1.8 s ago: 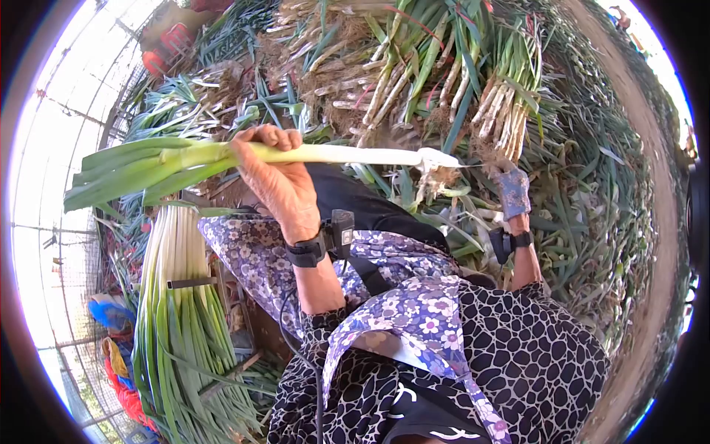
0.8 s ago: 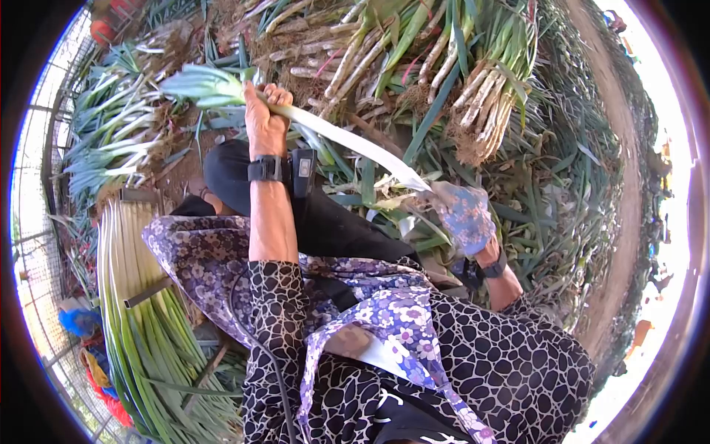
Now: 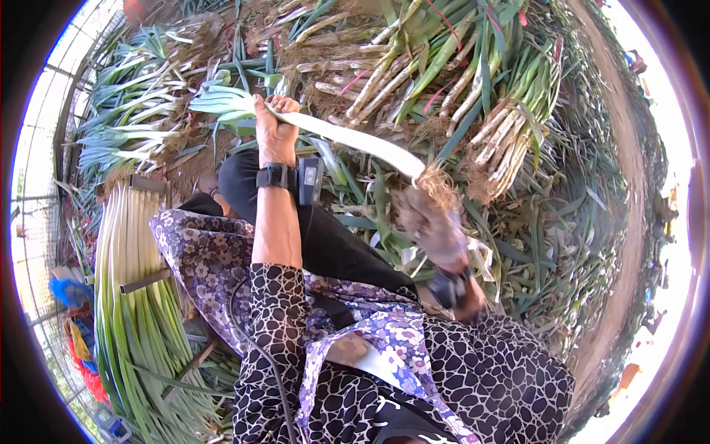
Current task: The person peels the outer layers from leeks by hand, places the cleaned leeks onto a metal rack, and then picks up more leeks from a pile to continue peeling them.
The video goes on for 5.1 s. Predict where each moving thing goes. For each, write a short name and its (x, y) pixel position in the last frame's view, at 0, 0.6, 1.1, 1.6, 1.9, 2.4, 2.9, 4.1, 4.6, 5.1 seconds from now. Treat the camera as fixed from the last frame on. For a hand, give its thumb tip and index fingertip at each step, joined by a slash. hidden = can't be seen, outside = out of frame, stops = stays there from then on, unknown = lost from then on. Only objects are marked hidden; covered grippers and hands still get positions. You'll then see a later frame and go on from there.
leek with slender white stalk: (294, 118) (298, 111) (296, 96) (294, 100) (299, 100) (297, 103) (293, 113) (296, 115) (275, 113) (237, 108)
left hand: (255, 94)/(273, 99) (253, 86)/(273, 91) (268, 78)/(284, 79) (276, 76)/(272, 79) (287, 73)/(281, 75) (281, 73)/(277, 75) (272, 75)/(272, 86) (270, 74)/(277, 97) (249, 79)/(265, 100) (233, 86)/(247, 103)
right hand: (418, 200)/(408, 212) (487, 238)/(498, 214) (413, 182)/(417, 160) (450, 188)/(457, 167) (352, 140)/(354, 126) (441, 222)/(440, 222) (421, 206)/(431, 180) (415, 230)/(411, 220) (393, 180)/(398, 152) (417, 176)/(421, 152)

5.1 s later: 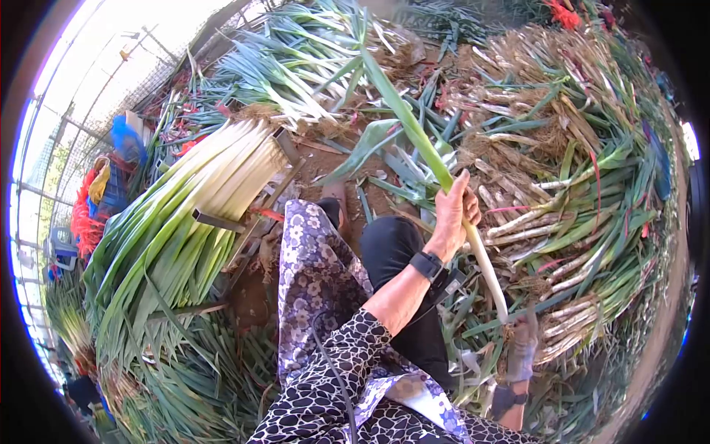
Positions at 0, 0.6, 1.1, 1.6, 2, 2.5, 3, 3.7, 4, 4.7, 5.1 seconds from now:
leek with slender white stalk: (453, 191) (337, 63) hidden hidden hidden hidden hidden hidden hidden hidden hidden
thick leek with broad green leaves: hidden hidden (565, 227) (565, 227) (560, 218) (578, 243) (571, 357) (581, 292) (564, 244) (564, 231) (548, 244)
left hand: (465, 172)/(462, 195) (383, 160)/(387, 163) (453, 174)/(457, 179) (479, 185)/(482, 192) (482, 188)/(485, 196) (517, 210)/(517, 216) (550, 275)/(543, 278) (575, 296)/(581, 279) (561, 237)/(557, 216) (549, 295)/(546, 286) (543, 180)/(546, 186)
right hand: (513, 327)/(527, 310) (390, 131)/(387, 120) (503, 243)/(503, 244) (495, 209)/(495, 217) (497, 210)/(493, 212) (541, 264)/(536, 262) (531, 420)/(526, 421) (526, 356)/(526, 353) (518, 310)/(519, 303) (525, 291)/(532, 285) (505, 314)/(517, 301)

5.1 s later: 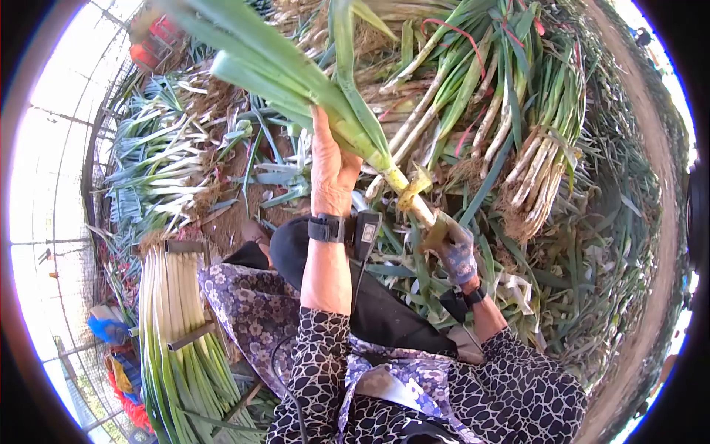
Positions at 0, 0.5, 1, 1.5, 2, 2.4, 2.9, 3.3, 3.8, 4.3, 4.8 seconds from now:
thick leek with broad green leaves: (375, 155) (358, 153) (329, 149) (348, 151) (347, 152) (343, 149) (327, 158) (330, 152) (329, 153) (323, 164) (319, 157)
left hand: (313, 107)/(340, 99) (325, 117)/(323, 106) (288, 121)/(320, 115) (354, 124)/(346, 113) (340, 117)/(341, 107) (302, 114)/(339, 109) (270, 123)/(324, 115) (302, 116)/(326, 114) (329, 115)/(312, 114) (291, 121)/(303, 109) (278, 128)/(293, 108)
right hand: (433, 234)/(435, 212) (364, 148)/(372, 130) (458, 208)/(467, 203) (377, 186)/(377, 162) (425, 190)/(413, 181) (410, 202)/(393, 197) (398, 217)/(390, 205) (456, 265)/(458, 252) (399, 230)/(385, 223) (473, 301)/(475, 298) (461, 212)/(466, 190)

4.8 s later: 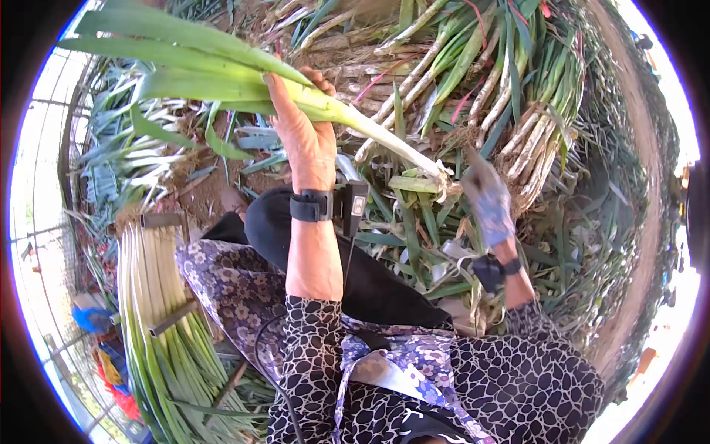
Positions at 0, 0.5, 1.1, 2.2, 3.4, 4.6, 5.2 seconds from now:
thick leek with broad green leaves: (322, 107) (302, 103) (306, 107) (322, 112) (325, 109) (307, 121) (310, 136)
left hand: (269, 75)/(286, 56) (251, 83)/(282, 61) (243, 87)/(295, 67) (268, 71)/(301, 71) (299, 76)/(303, 76) (241, 70)/(276, 72) (239, 88)/(268, 89)
right hand: (463, 181)/(469, 157) (391, 89)/(395, 76) (381, 111)/(380, 96) (420, 166)/(424, 144) (378, 130)/(381, 116) (447, 188)/(441, 178) (476, 255)/(450, 262)

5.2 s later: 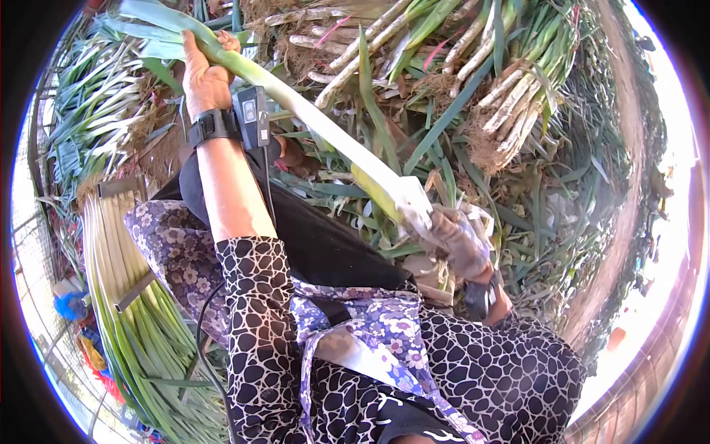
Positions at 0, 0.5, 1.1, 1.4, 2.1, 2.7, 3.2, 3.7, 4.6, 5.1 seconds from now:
thick leek with broad green leaves: (250, 72) (237, 60) (284, 56) (254, 47) (297, 61) (328, 51) (314, 58) (237, 56) (61, 122) hidden
left hand: (183, 33)/(214, 31) (161, 45)/(198, 37) (225, 12)/(262, 21) (179, 30)/(233, 15) (203, 20)/(256, 4) (281, 18)/(349, 31) (248, 12)/(316, 16) (148, 44)/(200, 26) unknown
right hand: (444, 211)/(415, 218) (478, 244)/(480, 221) (389, 167)/(399, 156) (482, 197)/(479, 188) (405, 215)/(419, 190) outside outside (389, 181)/(386, 161) (432, 203)/(434, 196) (348, 82)/(350, 84)

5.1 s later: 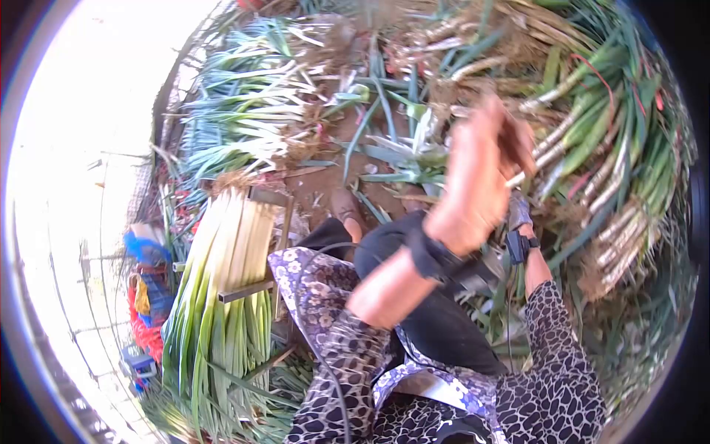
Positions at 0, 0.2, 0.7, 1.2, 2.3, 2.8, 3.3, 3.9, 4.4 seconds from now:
long leek with dirty stalk: (560, 150) (559, 147) (625, 189) (635, 311) (578, 199) (563, 169) (525, 181) (510, 177) (531, 196)
left hand: (480, 93)/(509, 123) (492, 149)/(502, 169) (522, 148)/(523, 158) (605, 263)/(604, 267) (534, 159)/(530, 146) (518, 134)/(513, 140) (499, 120)/(520, 130) (494, 116)/(516, 126) (484, 112)/(514, 131)
right hand: (504, 191)/(504, 193) (498, 176)/(497, 179) (577, 235)/(571, 239) (545, 414)/(565, 394) (518, 262)/(534, 246) (530, 270)/(538, 255) (555, 257)/(564, 243) (529, 285)/(524, 278) (507, 218)/(501, 209)

